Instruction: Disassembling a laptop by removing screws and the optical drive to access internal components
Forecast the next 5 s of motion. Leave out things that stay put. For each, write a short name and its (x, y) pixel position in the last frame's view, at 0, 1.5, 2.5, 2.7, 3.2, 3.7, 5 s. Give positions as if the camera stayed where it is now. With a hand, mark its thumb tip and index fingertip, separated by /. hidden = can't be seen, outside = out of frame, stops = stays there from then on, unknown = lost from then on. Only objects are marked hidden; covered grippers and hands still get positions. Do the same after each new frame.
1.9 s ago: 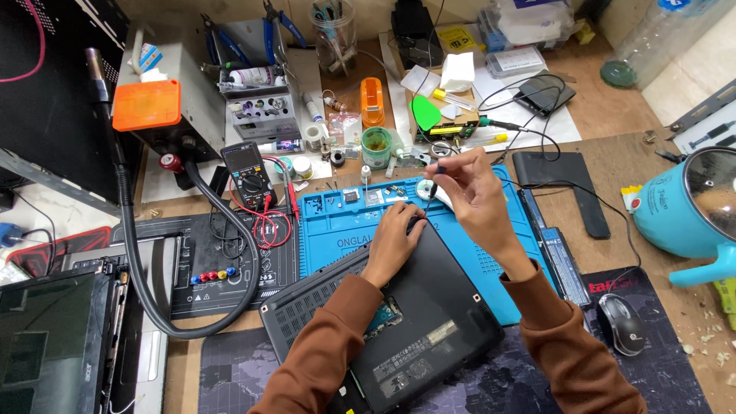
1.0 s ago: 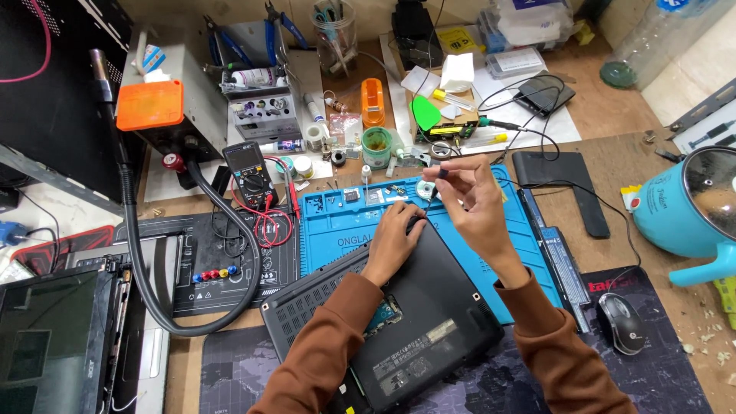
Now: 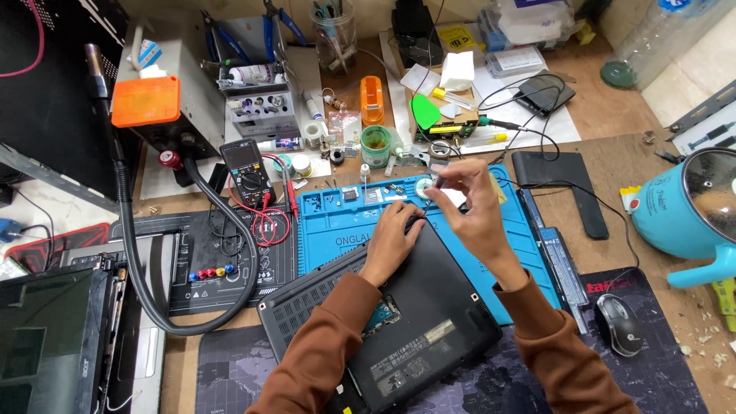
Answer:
dark precision screwdriver: (436, 190) (438, 188) (453, 195) (459, 200) (419, 232) (431, 217) (425, 241)
left hand: (424, 221)/(422, 219) (423, 223)/(423, 217) (394, 244)/(398, 230) (388, 250)/(387, 232) (358, 278)/(365, 268) (351, 276)/(360, 264) (400, 204)/(405, 203)
right hand: (431, 189)/(446, 171) (438, 187)/(452, 165) (461, 190)/(481, 165) (470, 197)/(502, 170) (439, 224)/(471, 200) (433, 228)/(427, 204) (430, 245)/(417, 231)

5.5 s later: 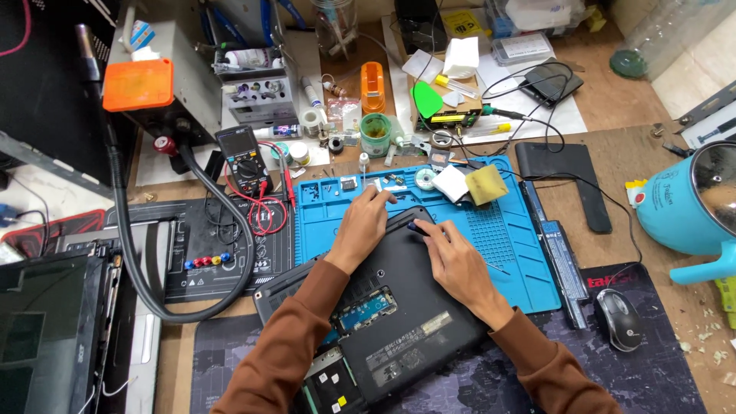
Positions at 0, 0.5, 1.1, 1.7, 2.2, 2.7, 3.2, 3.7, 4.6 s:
dark precision screwdriver: (423, 233) (415, 239) (418, 253) (408, 265) (395, 261) (383, 261) stops
left hand: (382, 206)/(394, 206) (363, 246)/(376, 242) (376, 279)/(382, 272) stops
right hand: (427, 238)/(415, 223) (421, 245)/(409, 230) (421, 255)/(443, 226) (415, 262)/(433, 240) (398, 262)/(410, 240) (380, 262)/(391, 246) (373, 259)/(381, 253) stops

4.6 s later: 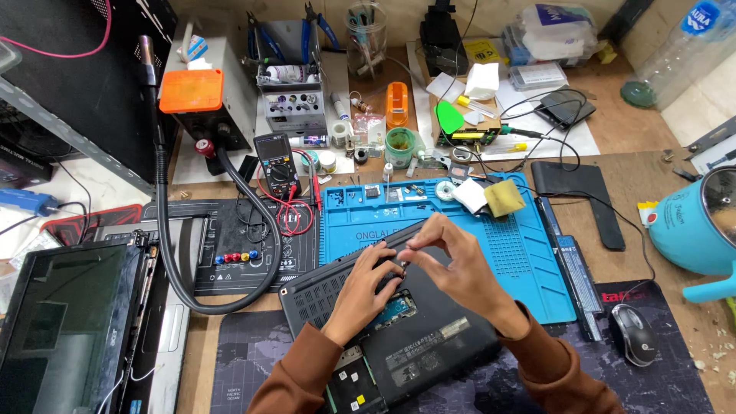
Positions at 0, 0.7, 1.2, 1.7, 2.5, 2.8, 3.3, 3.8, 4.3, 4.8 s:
dark precision screwdriver: (408, 254) (409, 256) (406, 257) (409, 255) (407, 256) (407, 255) (408, 255) (409, 253) (439, 236) (453, 246)
left hand: (401, 278)/(402, 276) (401, 278)/(402, 275) (402, 277)/(402, 276) (401, 278)/(402, 276) (401, 278)/(402, 276) (400, 278)/(402, 276) (400, 277)/(403, 276) (402, 277)/(400, 277) (401, 275)/(396, 277) (398, 258)/(392, 263)
right hand: (405, 255)/(415, 246) (405, 260)/(413, 249) (406, 254)/(406, 243) (406, 261)/(410, 245) (410, 256)/(407, 243) (408, 259)/(409, 241) (411, 251)/(408, 233) (414, 248)/(417, 230) (439, 238)/(449, 208) (450, 249)/(437, 233)

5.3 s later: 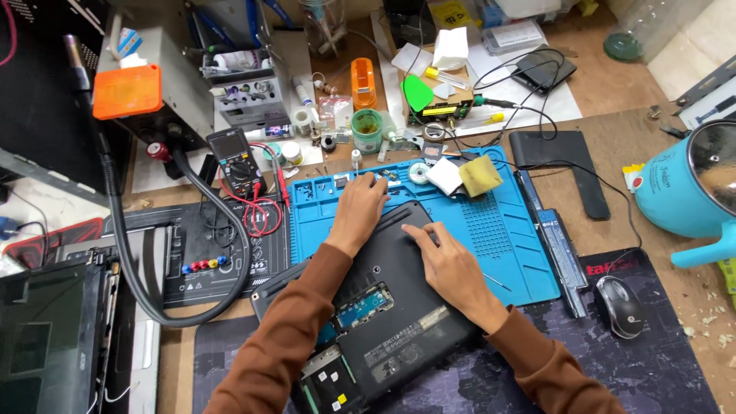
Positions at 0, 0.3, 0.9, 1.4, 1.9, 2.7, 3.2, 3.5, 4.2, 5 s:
black laptop with open bottom panel: (374, 312) (374, 312) (374, 312) (374, 312) (372, 315) (377, 318) (361, 307) (358, 300) (396, 304) (373, 297)
dark precision screwdriver: (446, 251) (446, 247) (445, 248) (444, 249) (434, 250) (469, 256) (508, 278) (477, 303) (431, 209) (361, 209)
left hand: (387, 195)/(381, 195) (395, 193)/(388, 188) (400, 194)/(389, 187) (363, 231)/(354, 231) (342, 264)/(328, 248) (349, 251)/(325, 259) (315, 252)/(307, 262) (279, 258)/(272, 277) (343, 359)/(363, 357) (328, 344)/(365, 362)
right hand: (424, 244)/(406, 230) (425, 243)/(408, 229) (423, 243)/(405, 230) (419, 244)/(402, 229) (414, 246)/(410, 226) (440, 264)/(454, 256) (485, 282)/(478, 277) (444, 313)/(436, 298) (396, 221)/(412, 225) (336, 222)/(369, 222)

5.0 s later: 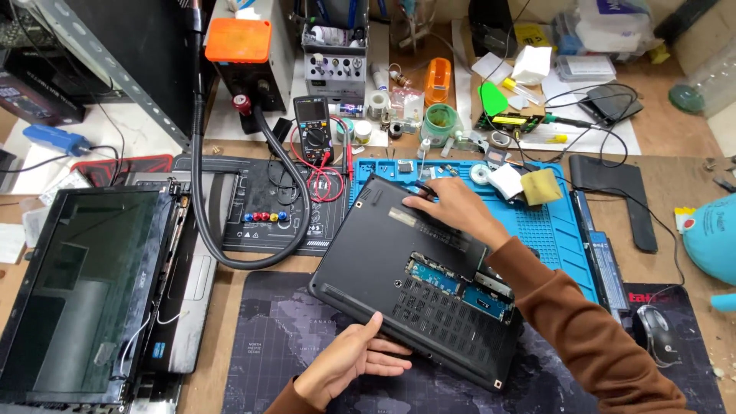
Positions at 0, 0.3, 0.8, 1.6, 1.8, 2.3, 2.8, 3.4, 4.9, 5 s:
dark precision screwdriver: (430, 193) (434, 192) (434, 200) (461, 205) (457, 238) (448, 265) (466, 283) (462, 290) stops
left hand: (381, 311)/(410, 337) (380, 304)/(404, 329) (383, 317)/(395, 335) (397, 243)/(407, 231) (384, 230)/(394, 228) (400, 233)/(406, 234) (367, 212)/(365, 194) (358, 201)/(362, 193) stops
right hand: (404, 200)/(434, 207) (411, 200)/(438, 207) (417, 207)/(431, 198) (483, 186)/(470, 190) (468, 244)/(468, 242) (456, 282)/(447, 266) (468, 297)/(459, 281) (463, 301)/(455, 286) stops

